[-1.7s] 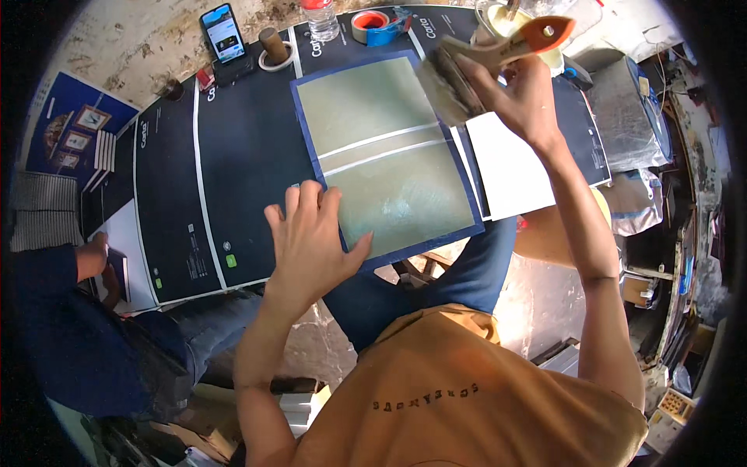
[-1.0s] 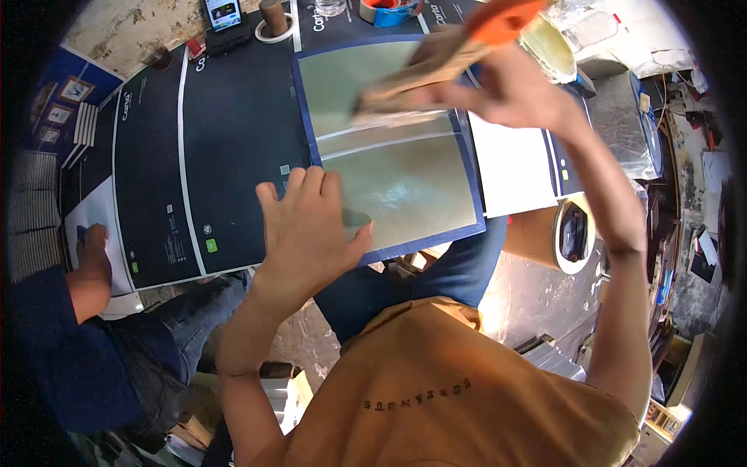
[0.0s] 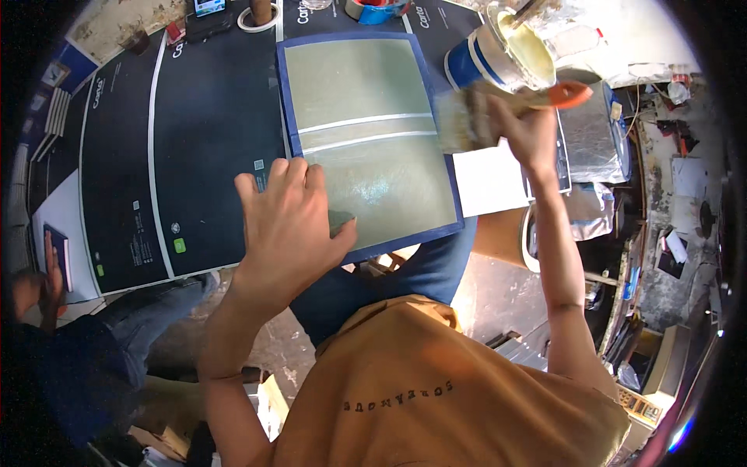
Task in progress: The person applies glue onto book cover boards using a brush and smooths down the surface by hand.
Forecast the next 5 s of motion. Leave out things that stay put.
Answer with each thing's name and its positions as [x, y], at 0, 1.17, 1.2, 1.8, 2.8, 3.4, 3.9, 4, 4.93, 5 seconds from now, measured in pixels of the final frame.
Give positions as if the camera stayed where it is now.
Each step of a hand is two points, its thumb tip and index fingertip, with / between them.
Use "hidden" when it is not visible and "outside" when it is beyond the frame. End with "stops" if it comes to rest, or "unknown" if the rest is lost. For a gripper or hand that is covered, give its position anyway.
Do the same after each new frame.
wide glue brush with orange-tipped wooden handle: [502, 111] [430, 77] [420, 113] [490, 85] [414, 75] [377, 76] [269, 97] [321, 58] [548, 185] [553, 185]
grey book cover board with blue border: [368, 133] [368, 133] [368, 133] [368, 133] [368, 133] [368, 133] [368, 133] [368, 133] [354, 128] [349, 128]
left hand: [342, 225]/[317, 180] [303, 95]/[291, 82] [300, 67]/[293, 62] [291, 65]/[285, 61] [413, 265]/[397, 240] [420, 266]/[403, 234] [407, 266]/[389, 237] [389, 262]/[373, 230] [297, 126]/[252, 98] [291, 126]/[246, 94]
right hand: [491, 100]/[499, 105] [401, 75]/[396, 57] [391, 125]/[389, 99] [465, 104]/[463, 86] [411, 103]/[404, 82] [394, 100]/[386, 81] [275, 132]/[282, 103] [305, 96]/[316, 70] [553, 174]/[552, 184] [559, 174]/[557, 184]

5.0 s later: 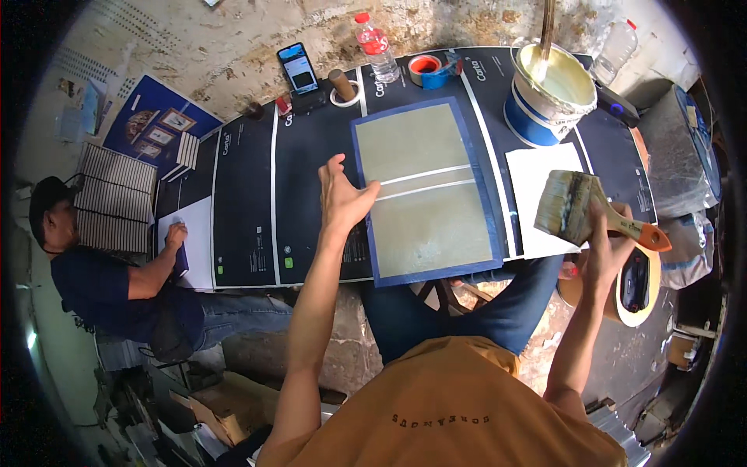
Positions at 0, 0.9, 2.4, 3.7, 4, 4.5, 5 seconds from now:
wide glue brush with orange-tipped wooden handle: [595, 215] [374, 119] [572, 202] [502, 211] [532, 256] [417, 221] [636, 287]
grey book cover board with blue border: [423, 182] [400, 188] [400, 184] [405, 187] [401, 189] [398, 186] [320, 206]
left hand: [370, 182]/[337, 159] [422, 279]/[409, 254] [415, 258]/[402, 242] [349, 192]/[350, 192] [345, 194]/[349, 196] [344, 192]/[348, 193] [286, 214]/[290, 212]
right hand: [599, 201]/[601, 213] [374, 115]/[373, 108] [573, 195]/[580, 201] [478, 201]/[500, 160] [523, 246]/[541, 212] [398, 219]/[409, 186] [649, 278]/[661, 261]

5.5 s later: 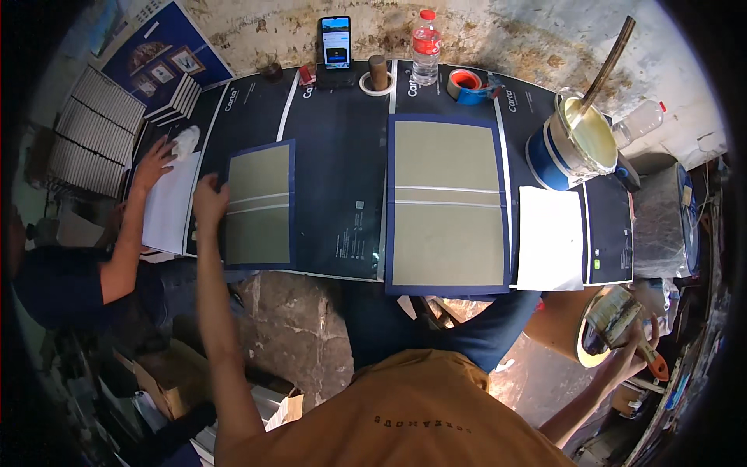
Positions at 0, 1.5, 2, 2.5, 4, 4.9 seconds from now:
wide glue brush with orange-tipped wooden handle: [627, 329] [625, 334] [636, 306] [601, 268] [588, 256] [586, 257]
grey book cover board with blue border: [258, 203] [148, 211] stops
left hand: [229, 183]/[222, 175] [425, 169]/[429, 150] [429, 178]/[425, 161] [449, 248]/[457, 242] [462, 256]/[461, 245] [463, 256]/[461, 245]
right hand: [641, 325]/[652, 315] [641, 331]/[650, 323] [649, 317]/[652, 302] [615, 277]/[611, 256] [604, 271]/[598, 257] [604, 272]/[594, 266]

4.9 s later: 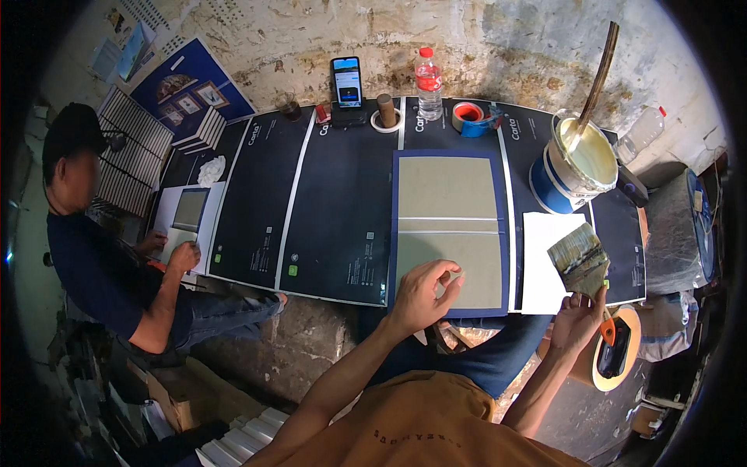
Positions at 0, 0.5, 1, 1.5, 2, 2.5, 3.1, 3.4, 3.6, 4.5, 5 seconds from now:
wide glue brush with orange-tipped wooden handle: [587, 276] [588, 278] [588, 279] [587, 280] [587, 279] [585, 279] [584, 277] [584, 275] [583, 276] [593, 140] [625, 123]
right hand: [606, 289]/[595, 284] [607, 291]/[598, 286] [607, 292]/[599, 288] [605, 292]/[597, 290] [605, 292]/[596, 287] [606, 291]/[596, 286] [604, 288]/[594, 282] [602, 289]/[593, 281] [603, 290]/[593, 282] [588, 125]/[592, 138] [625, 102]/[628, 121]

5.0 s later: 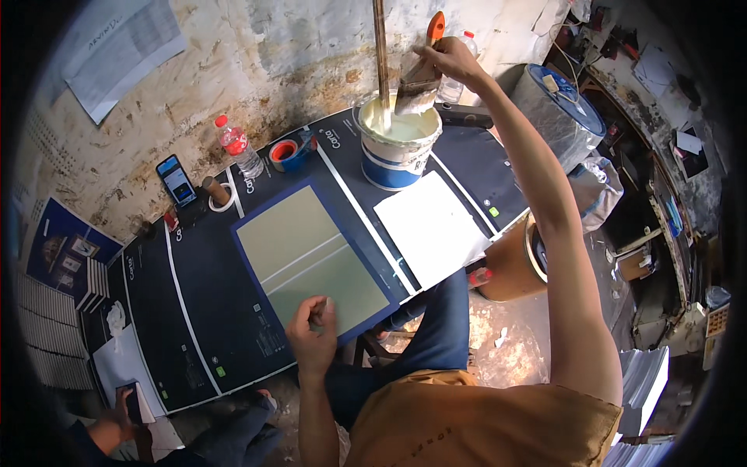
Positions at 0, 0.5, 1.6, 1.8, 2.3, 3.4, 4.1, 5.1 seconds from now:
wide glue brush with orange-tipped wooden handle: [424, 70] [424, 94] [320, 119] [262, 197] [324, 238] [484, 122] [328, 142] [394, 271]
left hand: [329, 304]/[324, 300] [329, 300]/[323, 296] [282, 308]/[291, 305] [302, 301]/[306, 301] [260, 332]/[285, 306] [248, 344]/[271, 306] [266, 328]/[301, 307] [243, 342]/[277, 312]
right hand: [413, 52]/[427, 66] [409, 79]/[428, 87] [320, 74]/[330, 88] [245, 190]/[259, 185] [314, 221]/[320, 214] [530, 136]/[545, 116] [314, 162]/[320, 155] [364, 281]/[375, 274]

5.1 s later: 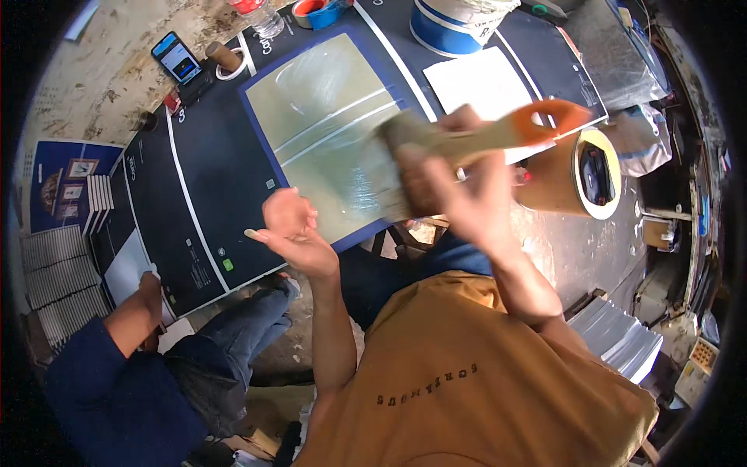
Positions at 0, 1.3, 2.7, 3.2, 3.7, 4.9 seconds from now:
wide glue brush with orange-tipped wooden handle: [467, 146] [335, 24] [331, 26] outside [486, 68] [282, 164]
left hand: [247, 236]/[295, 190] [286, 228]/[340, 208] [288, 212]/[333, 193] [285, 197]/[326, 190] [277, 200]/[324, 187] [308, 12]/[306, 51]
right hand: [424, 153]/[438, 146] [337, 23]/[321, 14] [333, 16]/[331, 10] [383, 14]/[390, 3] [461, 73]/[466, 69] [281, 155]/[250, 141]

